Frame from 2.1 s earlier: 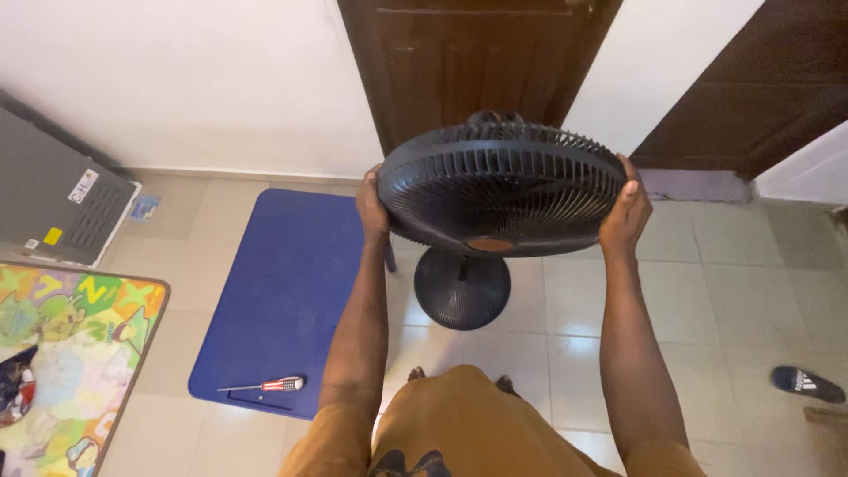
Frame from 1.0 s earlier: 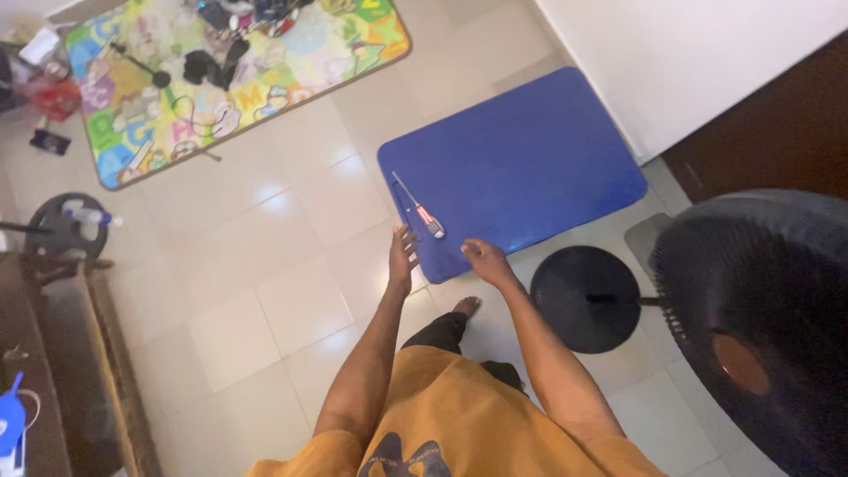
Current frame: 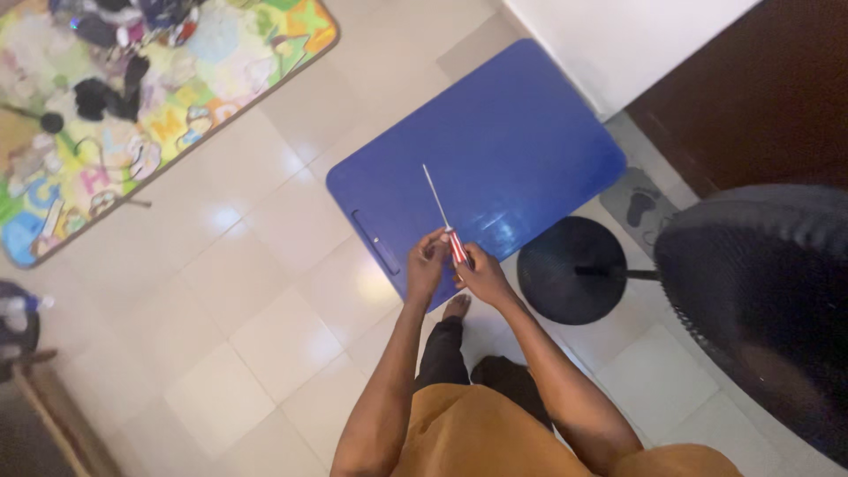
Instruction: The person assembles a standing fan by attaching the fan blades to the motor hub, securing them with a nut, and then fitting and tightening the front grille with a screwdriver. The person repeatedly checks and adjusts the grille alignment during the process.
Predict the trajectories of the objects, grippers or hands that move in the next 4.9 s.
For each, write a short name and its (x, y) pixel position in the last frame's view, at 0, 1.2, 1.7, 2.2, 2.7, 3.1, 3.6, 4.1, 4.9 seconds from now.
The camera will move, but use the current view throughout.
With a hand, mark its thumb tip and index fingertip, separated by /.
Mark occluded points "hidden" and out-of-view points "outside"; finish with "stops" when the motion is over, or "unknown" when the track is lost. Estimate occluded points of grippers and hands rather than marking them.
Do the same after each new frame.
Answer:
black standing fan: (758, 305) (804, 347) (814, 352) (816, 353) (821, 357) (828, 358) (837, 366) (843, 374) outside
red and white handled screwdriver: (450, 233) outside outside outside outside outside outside outside outside
left hand: (445, 237)/(446, 231) outside outside outside outside outside outside outside outside
right hand: (458, 265)/(456, 254) outside outside outside outside outside outside outside outside

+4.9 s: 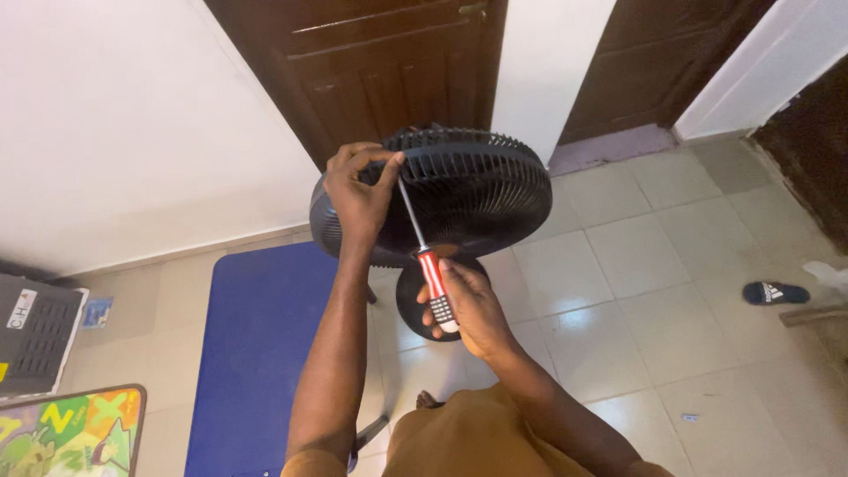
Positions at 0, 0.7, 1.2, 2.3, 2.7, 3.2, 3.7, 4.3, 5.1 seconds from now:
black standing fan: (435, 212) (432, 210) (429, 212) (393, 215) (392, 218) (421, 223) stops
red and white handled screwdriver: (424, 252) (422, 250) (498, 300) (590, 274) (584, 272) (574, 274) (558, 280) (551, 275) (545, 274)
left hand: (400, 157)/(389, 157) (393, 149)/(387, 153) (392, 149)/(385, 149) (517, 236)/(540, 202) (522, 235)/(535, 199) (545, 251)/(544, 246) (536, 243)/(544, 242) (534, 240)/(540, 237) (545, 239)/(540, 238)
right hand: (441, 266)/(422, 262) (437, 264)/(420, 261) (497, 317)/(491, 313) (576, 299)/(574, 286) (571, 295)/(567, 283) (565, 291)/(559, 285) (554, 295)/(547, 290) (544, 294)/(537, 289) (544, 298)/(539, 295)

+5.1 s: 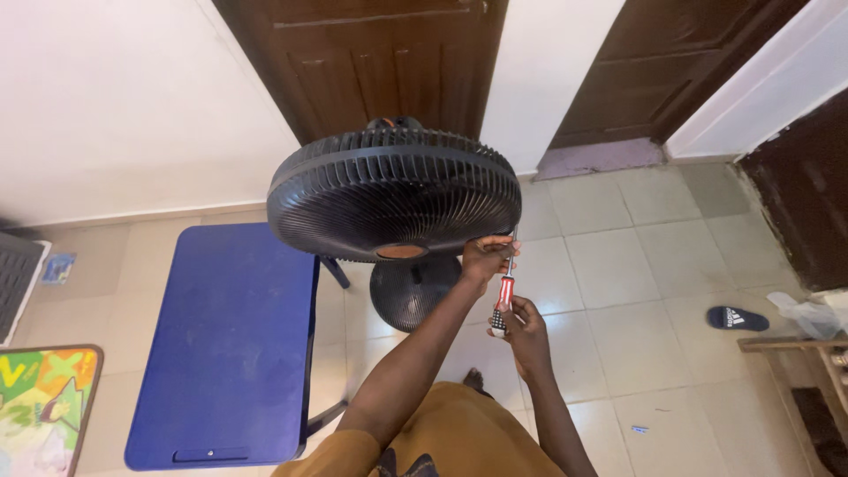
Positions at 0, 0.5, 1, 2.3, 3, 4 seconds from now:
red and white handled screwdriver: (507, 282) (455, 336) (269, 383) (199, 370) stops
left hand: (517, 245)/(512, 242) (458, 324)/(464, 311) (297, 383)/(286, 379) (232, 367)/(245, 368) (286, 271)/(252, 246) (322, 209)/(282, 148)
right hand: (508, 304)/(503, 300) (456, 362)/(455, 345) (311, 390)/(297, 378) (226, 369)/(225, 359) (348, 225)/(355, 209) (425, 221)/(451, 170)

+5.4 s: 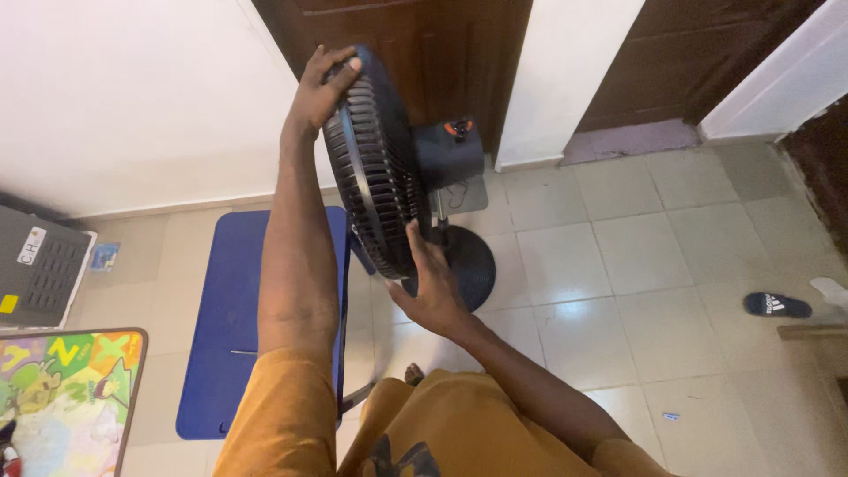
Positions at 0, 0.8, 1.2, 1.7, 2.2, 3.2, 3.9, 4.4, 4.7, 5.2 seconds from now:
black standing fan: (391, 179) (389, 180) (388, 180) (396, 177) (415, 177) (474, 186) (486, 164) (494, 157) stops
left hand: (355, 68)/(348, 51) (350, 76)/(350, 57) (351, 73)/(348, 51) (351, 72)/(345, 53) (365, 102)/(356, 76) (426, 220)/(384, 180) (442, 192)/(445, 168) (465, 213)/(466, 180) (482, 226)/(481, 191) (483, 229)/(479, 190)
right hand: (391, 286)/(416, 220) (439, 261)/(434, 204) (436, 266)/(429, 209) (442, 280)/(442, 220) (412, 248)/(466, 181) (475, 167)/(538, 146) (513, 91)/(516, 62) (522, 84)/(518, 64) (531, 75)/(517, 77) (531, 74)/(515, 79)

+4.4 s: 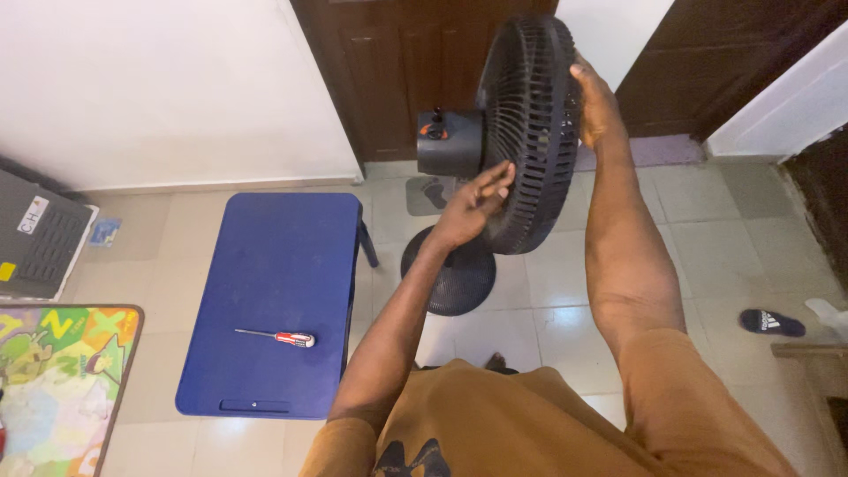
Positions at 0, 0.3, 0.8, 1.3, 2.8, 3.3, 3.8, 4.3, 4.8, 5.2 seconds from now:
black standing fan: (514, 148) (513, 143) (512, 144) (499, 149) (458, 186) (471, 184) (481, 180) stops
red and white handled screwdriver: (281, 337) (281, 337) (281, 337) (281, 337) (281, 337) (281, 337) (281, 337) (244, 333) (253, 324) (287, 329)
left hand: (506, 191)/(507, 160) (522, 205)/(522, 171) (522, 208)/(521, 170) (524, 230)/(467, 169) (397, 159)/(364, 118) (418, 149)/(392, 116) (320, 338)/(291, 331) (253, 353)/(249, 355) (272, 359)/(280, 363) (282, 346)/(284, 345)
right hand: (572, 67)/(565, 48) (579, 60)/(561, 63) (579, 59)/(559, 65) (545, 101)/(568, 71) (541, 118)/(545, 95) (538, 140)/(563, 99) (347, 311)/(343, 287) (276, 340)/(269, 327) (278, 336)/(273, 320) (307, 339)/(307, 336)

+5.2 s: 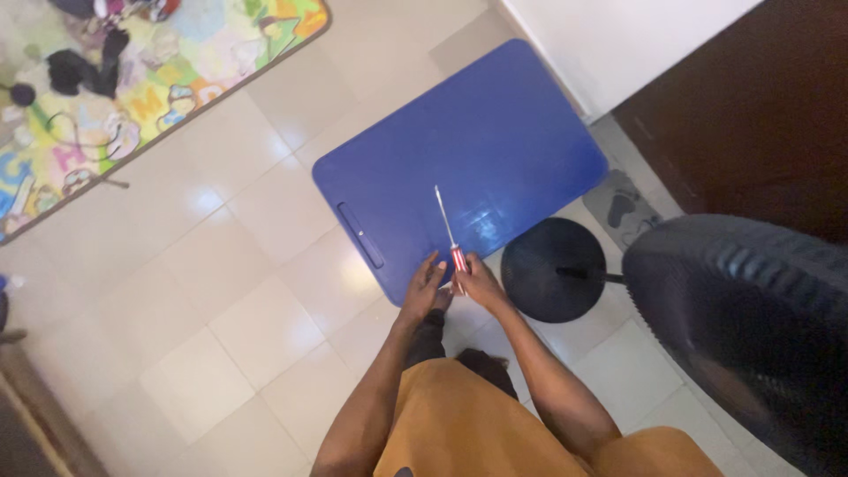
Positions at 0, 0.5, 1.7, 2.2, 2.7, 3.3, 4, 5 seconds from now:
black standing fan: (745, 331) (745, 331) (798, 369) (842, 397) outside outside outside outside
red and white handled screwdriver: (454, 248) (612, 409) outside outside outside outside outside outside
left hand: (443, 264)/(437, 252) (648, 416)/(653, 414) outside outside outside outside outside outside
right hand: (458, 271)/(459, 266) (599, 446)/(597, 437) outside outside outside outside outside outside

